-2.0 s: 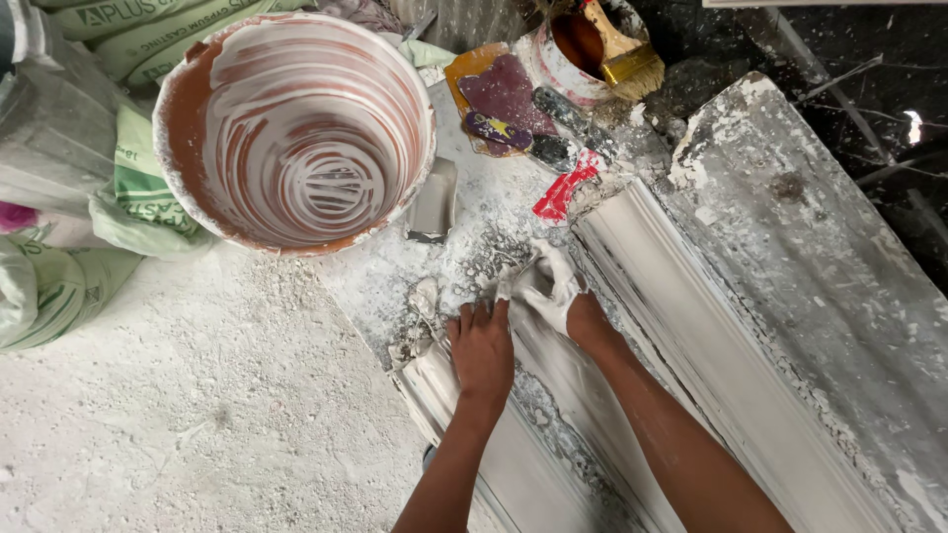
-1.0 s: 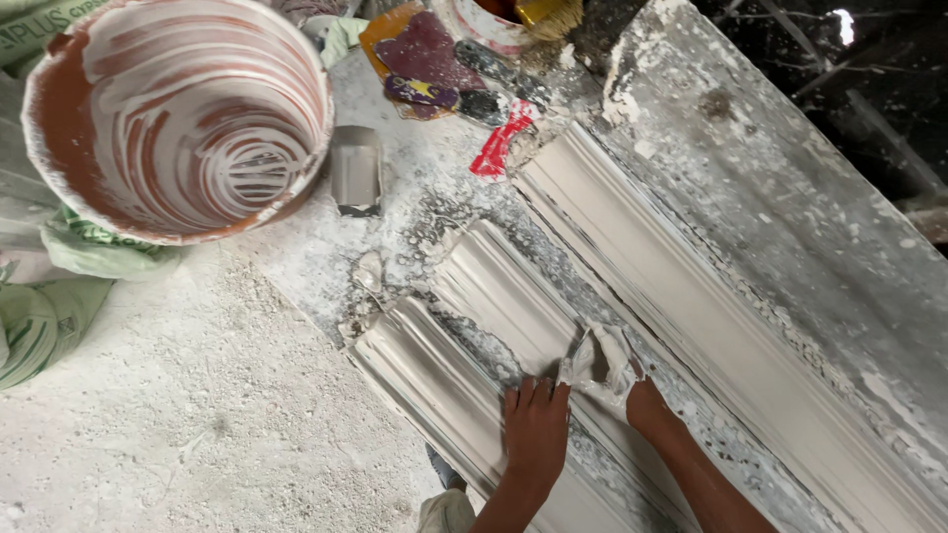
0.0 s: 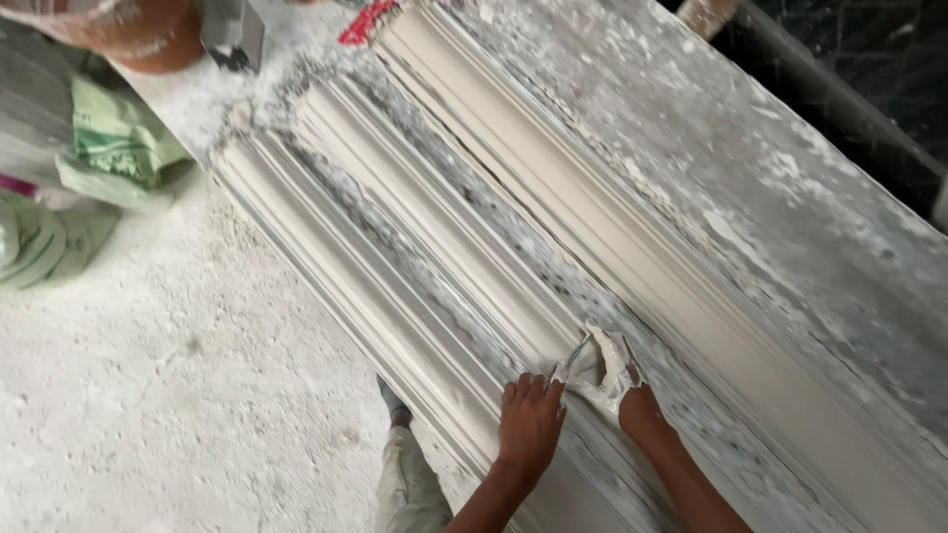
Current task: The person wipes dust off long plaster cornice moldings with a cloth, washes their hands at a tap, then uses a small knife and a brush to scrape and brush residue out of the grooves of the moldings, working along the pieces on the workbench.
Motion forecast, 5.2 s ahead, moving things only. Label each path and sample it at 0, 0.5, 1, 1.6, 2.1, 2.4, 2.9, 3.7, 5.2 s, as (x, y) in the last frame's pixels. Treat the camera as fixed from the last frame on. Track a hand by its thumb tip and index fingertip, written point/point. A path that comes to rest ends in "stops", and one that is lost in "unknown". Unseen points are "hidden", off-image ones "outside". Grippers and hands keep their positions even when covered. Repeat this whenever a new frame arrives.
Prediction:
small flat blue scraper blade: (576, 360) (666, 453) outside outside outside outside outside outside outside
left hand: (562, 411)/(560, 387) (649, 509)/(647, 488) outside outside outside outside outside outside outside
right hand: (590, 396)/(611, 340) (679, 491)/(703, 434) outside outside outside outside outside outside outside

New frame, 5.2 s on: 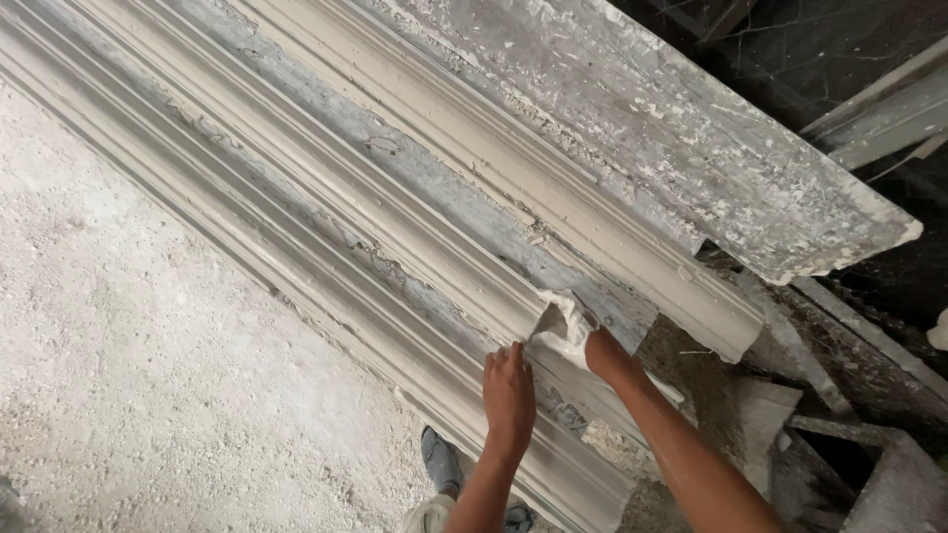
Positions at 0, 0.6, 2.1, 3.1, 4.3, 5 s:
small flat blue scraper blade: (541, 323) (535, 319) (685, 485) outside outside outside
left hand: (527, 368)/(518, 344) (525, 368)/(517, 343) (666, 518)/(656, 480) outside outside outside/(741, 509)
right hand: (546, 337)/(552, 295) (543, 336)/(556, 299) (836, 514)/(820, 506) outside outside outside

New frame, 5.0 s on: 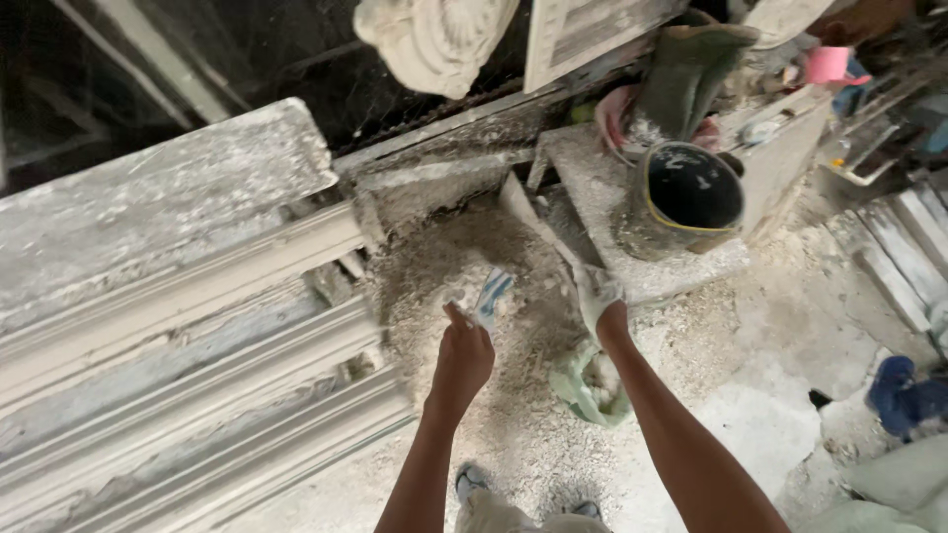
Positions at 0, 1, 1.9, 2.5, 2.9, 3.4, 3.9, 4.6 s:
small flat blue scraper blade: (490, 296) (937, 311) outside outside outside outside (905, 235) (777, 266)
left hand: (480, 328)/(442, 302) (922, 323)/(918, 314) outside outside outside outside (916, 235)/(905, 249) (784, 261)/(778, 264)
right hand: (579, 273)/(600, 279) outside outside outside outside outside (898, 174)/(894, 181) (801, 203)/(782, 204)

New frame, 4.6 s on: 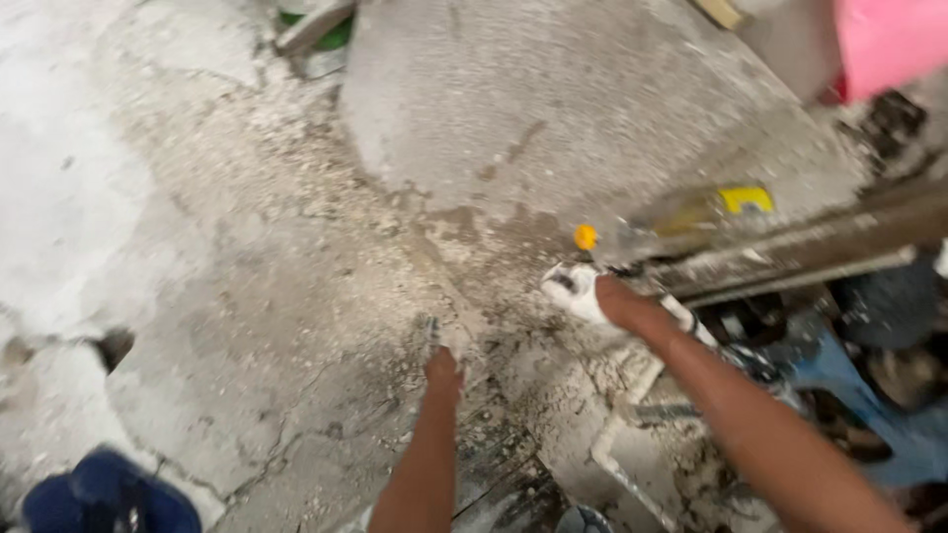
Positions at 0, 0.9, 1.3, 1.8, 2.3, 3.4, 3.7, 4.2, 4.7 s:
left hand: (443, 342)/(444, 346) (607, 319)/(603, 315) (614, 308)/(606, 297) (609, 345)/(592, 323) (629, 312)/(620, 316) (651, 348)/(588, 323) (610, 302)/(588, 305) (620, 314)/(623, 291) (597, 359)/(601, 322)
right hand: (542, 295)/(548, 287) (612, 322)/(604, 308) (597, 327)/(589, 321) (577, 301)/(568, 299) (598, 323)/(582, 325) (554, 289)/(545, 306) (589, 297)/(567, 307) (588, 313)/(577, 317) (582, 314)/(572, 323)

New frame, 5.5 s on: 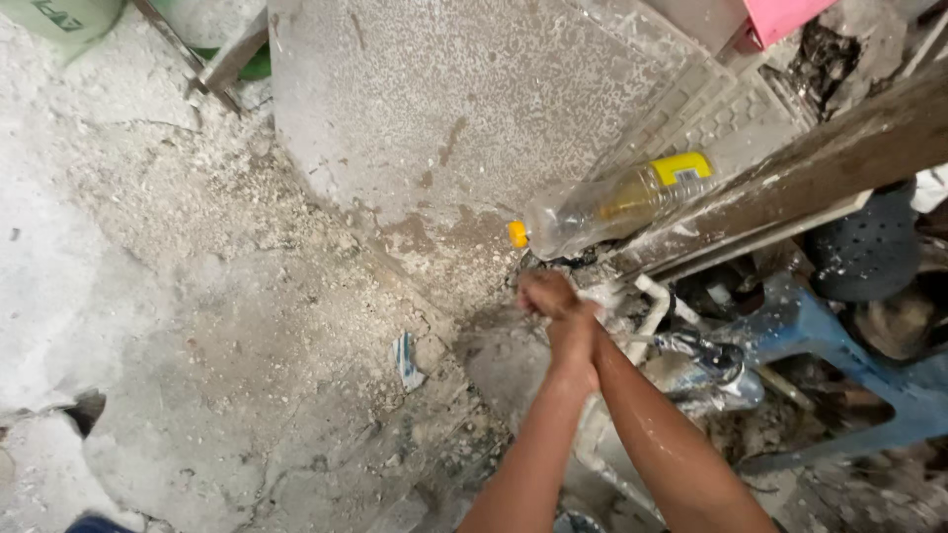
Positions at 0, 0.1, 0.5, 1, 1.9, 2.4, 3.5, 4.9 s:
small flat blue scraper blade: (407, 361) (407, 361) (407, 361) (409, 349) (565, 321) (570, 322) (560, 345) (592, 304)
left hand: (589, 301)/(584, 305) (576, 293)/(571, 296) (448, 325)/(439, 323) (421, 354)/(401, 347) (558, 322)/(571, 330) (541, 302)/(549, 314) (544, 307)/(571, 323) (606, 358)/(581, 308)
right hand: (523, 282)/(524, 297) (541, 288)/(535, 304) (538, 340)/(531, 327) (570, 344)/(554, 341) (573, 336)/(547, 340) (566, 328)/(548, 334) (565, 349)/(555, 348) (567, 311)/(568, 284)

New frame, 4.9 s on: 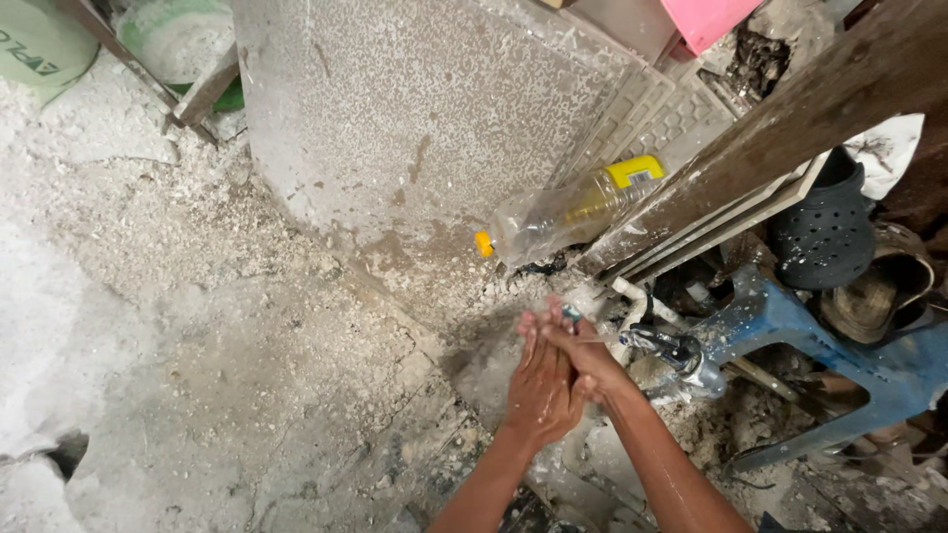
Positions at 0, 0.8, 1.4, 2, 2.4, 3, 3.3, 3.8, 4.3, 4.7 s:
small flat blue scraper blade: (570, 317) (569, 407) (577, 312) (578, 378) (437, 366) hidden outside outside outside outside
left hand: (588, 369)/(561, 321) (581, 329)/(557, 307) (569, 331)/(561, 305) (720, 372)/(682, 379) (418, 419)/(358, 367) unknown
right hand: (548, 325)/(549, 298) (578, 310)/(544, 296) (577, 286)/(553, 300) (586, 339)/(574, 352) (474, 318)/(428, 364) unknown

